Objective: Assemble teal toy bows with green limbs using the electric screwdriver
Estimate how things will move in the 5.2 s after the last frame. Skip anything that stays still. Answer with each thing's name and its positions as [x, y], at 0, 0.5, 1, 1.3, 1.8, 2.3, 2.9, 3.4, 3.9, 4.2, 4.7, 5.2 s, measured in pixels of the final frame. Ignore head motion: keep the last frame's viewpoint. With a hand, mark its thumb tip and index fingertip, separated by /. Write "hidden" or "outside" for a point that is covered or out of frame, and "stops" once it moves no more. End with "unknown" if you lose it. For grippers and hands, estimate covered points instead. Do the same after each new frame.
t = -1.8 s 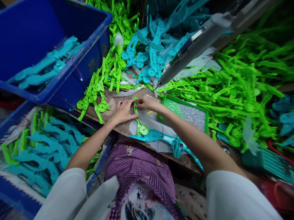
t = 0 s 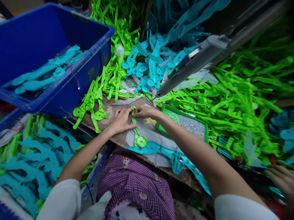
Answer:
left hand: [136, 125]/[135, 109] [136, 125]/[135, 111] [136, 126]/[134, 111] [136, 126]/[134, 110] [136, 125]/[134, 110] [136, 126]/[135, 118] [135, 127]/[135, 116] [136, 127]/[134, 119] stops
right hand: [132, 116]/[137, 118] [137, 113]/[138, 115] [132, 115]/[138, 118] [131, 116]/[138, 117] [132, 115]/[136, 117] [136, 113]/[138, 115] [133, 119]/[135, 118] [138, 125]/[137, 125] [137, 130]/[137, 131] [136, 130]/[138, 132] [135, 130]/[140, 131] [136, 129]/[140, 130]

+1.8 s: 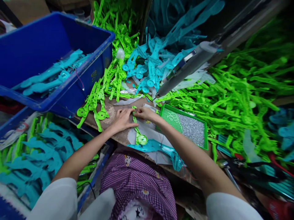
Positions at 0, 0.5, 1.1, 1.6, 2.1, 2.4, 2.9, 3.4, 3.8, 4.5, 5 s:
left hand: [137, 124]/[135, 110] [137, 125]/[136, 117] [136, 126]/[136, 115] [137, 126]/[135, 118] stops
right hand: [133, 114]/[137, 117] [137, 112]/[139, 115] [135, 119]/[136, 117] [139, 124]/[138, 125] [139, 129]/[138, 130] [137, 129]/[140, 131] [136, 129]/[141, 130] [137, 128]/[142, 129] [136, 128]/[138, 128] [139, 132]/[137, 130] [137, 126]/[139, 129]

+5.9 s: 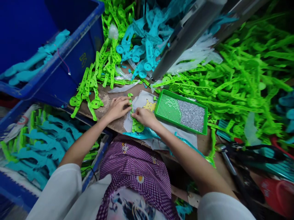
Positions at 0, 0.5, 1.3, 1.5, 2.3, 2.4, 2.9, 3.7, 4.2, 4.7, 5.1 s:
left hand: [131, 108]/[131, 107] [133, 117]/[131, 105] [135, 118]/[132, 106] [134, 119]/[132, 106] [135, 118]/[133, 102] [135, 118]/[133, 102] [136, 118]/[134, 102] [148, 133]/[150, 134] [146, 133]/[148, 134] stops
right hand: [132, 115]/[135, 117] [135, 115]/[137, 117] [142, 125]/[141, 124] [143, 129]/[140, 126] [153, 139]/[146, 132] [153, 139]/[146, 132] [158, 136]/[150, 131] [157, 134]/[151, 131] [158, 131]/[157, 130] [164, 135]/[163, 135] [165, 137]/[160, 134]

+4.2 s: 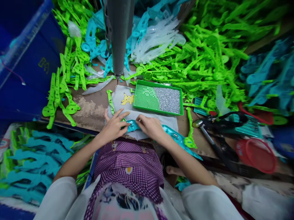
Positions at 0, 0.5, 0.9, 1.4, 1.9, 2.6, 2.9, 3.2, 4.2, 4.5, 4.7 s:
left hand: [127, 126]/[130, 127] [128, 127]/[129, 127] [128, 127]/[129, 127] [128, 126]/[129, 127] [140, 122]/[140, 123] [139, 122]/[140, 125] [134, 124]/[135, 122] [113, 116]/[115, 114] [112, 120]/[115, 118] [112, 120]/[117, 116] [110, 120]/[115, 115]
right hand: [138, 122]/[138, 121] [146, 125]/[145, 125] [146, 126]/[142, 125] [147, 128]/[142, 125] [148, 127]/[142, 124] [148, 128]/[142, 125] [149, 129]/[144, 124] [123, 120]/[122, 118] [113, 115]/[110, 112] [118, 109]/[115, 107] [130, 112]/[126, 110]

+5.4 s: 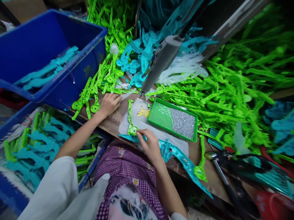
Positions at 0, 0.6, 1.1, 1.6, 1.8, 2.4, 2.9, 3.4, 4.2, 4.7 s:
translucent white plastic insert: [125, 95] [104, 116] [106, 89] [125, 114] [127, 115] [128, 118] [127, 118] [127, 118] stops
left hand: [120, 102]/[122, 99] [100, 118]/[98, 115] [103, 99]/[102, 90] [126, 119]/[123, 106] [128, 120]/[125, 107] [128, 121]/[127, 107] [127, 119]/[127, 108] [123, 116]/[122, 108] [109, 95]/[107, 87] [94, 110]/[96, 106]
right hand: [139, 135]/[137, 135] [140, 132]/[138, 131] [141, 135]/[139, 133] [141, 133]/[139, 130] [140, 133]/[137, 130] [136, 118]/[132, 112] [129, 109]/[127, 103] [131, 111]/[130, 103] [139, 121]/[135, 120] [137, 133]/[143, 116]

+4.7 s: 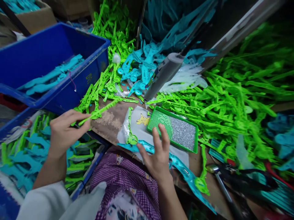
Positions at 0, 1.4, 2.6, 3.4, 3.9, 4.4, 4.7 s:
gray electric screwdriver: [164, 76] [164, 76] [164, 76] [164, 76] [190, 95] [191, 99] [192, 99]
green bow limb cover: [96, 114] [132, 128] [130, 127] [131, 131] stops
left hand: [94, 118]/[96, 114] [127, 113]/[129, 109] [130, 116]/[132, 113] [130, 120]/[132, 117] stops
right hand: [136, 142]/[142, 126] [133, 145]/[135, 135] [131, 144]/[128, 136] [163, 102]/[169, 86] [186, 93]/[174, 95] [188, 99]/[175, 100] [190, 99]/[175, 99]

